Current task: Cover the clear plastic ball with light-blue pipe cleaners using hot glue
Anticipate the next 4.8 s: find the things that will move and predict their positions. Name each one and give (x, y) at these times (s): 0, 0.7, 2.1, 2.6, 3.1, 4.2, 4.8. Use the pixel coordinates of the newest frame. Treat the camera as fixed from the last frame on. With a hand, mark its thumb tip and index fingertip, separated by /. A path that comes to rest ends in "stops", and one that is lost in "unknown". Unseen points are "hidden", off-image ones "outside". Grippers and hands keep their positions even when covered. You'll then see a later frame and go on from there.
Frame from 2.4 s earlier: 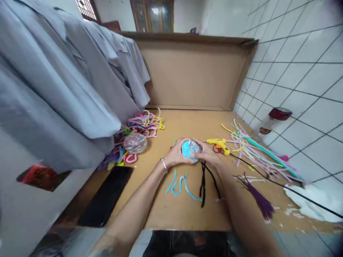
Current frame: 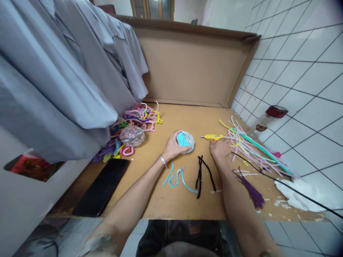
yellow hot glue gun: (214, 137) (210, 129) (204, 129) stops
right hand: (212, 140)/(219, 139) (210, 135)/(213, 133) (205, 136)/(208, 135) stops

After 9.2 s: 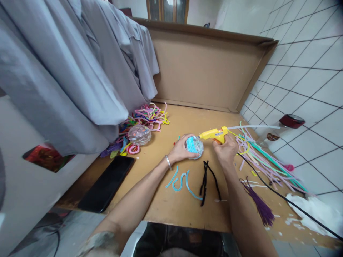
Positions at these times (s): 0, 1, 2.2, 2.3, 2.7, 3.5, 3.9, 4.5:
yellow hot glue gun: (215, 133) (218, 142) (217, 138) (218, 137) (225, 143) (228, 144) stops
right hand: (216, 140)/(219, 142) (217, 145)/(222, 147) (223, 147)/(224, 142) (224, 146)/(225, 140) (229, 151)/(230, 147) (200, 143)/(196, 143) stops

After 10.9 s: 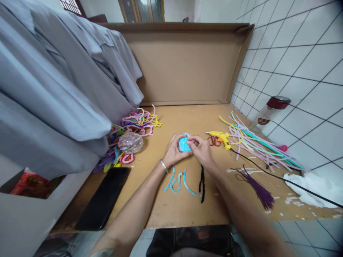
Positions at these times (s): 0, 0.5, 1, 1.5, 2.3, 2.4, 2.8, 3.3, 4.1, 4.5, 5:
right hand: (188, 142)/(186, 141) (188, 142)/(185, 143) (192, 137)/(189, 140) (195, 134)/(186, 137) (198, 132)/(188, 137) (197, 133)/(187, 137) (195, 133)/(184, 137) (198, 132)/(188, 139) (196, 133)/(185, 137) (200, 132)/(188, 138) (198, 133)/(186, 137)

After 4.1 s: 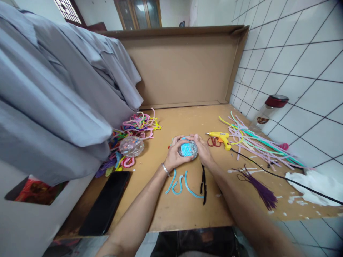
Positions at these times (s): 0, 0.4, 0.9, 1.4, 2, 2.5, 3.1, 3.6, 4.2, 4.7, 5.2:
right hand: (196, 134)/(185, 139) (200, 133)/(189, 139) (197, 134)/(186, 139) (197, 134)/(189, 138) (200, 133)/(190, 136) (194, 136)/(188, 139) (193, 137)/(187, 138) (198, 133)/(188, 139) (197, 135)/(188, 133) (195, 137)/(185, 139) (197, 136)/(189, 135)

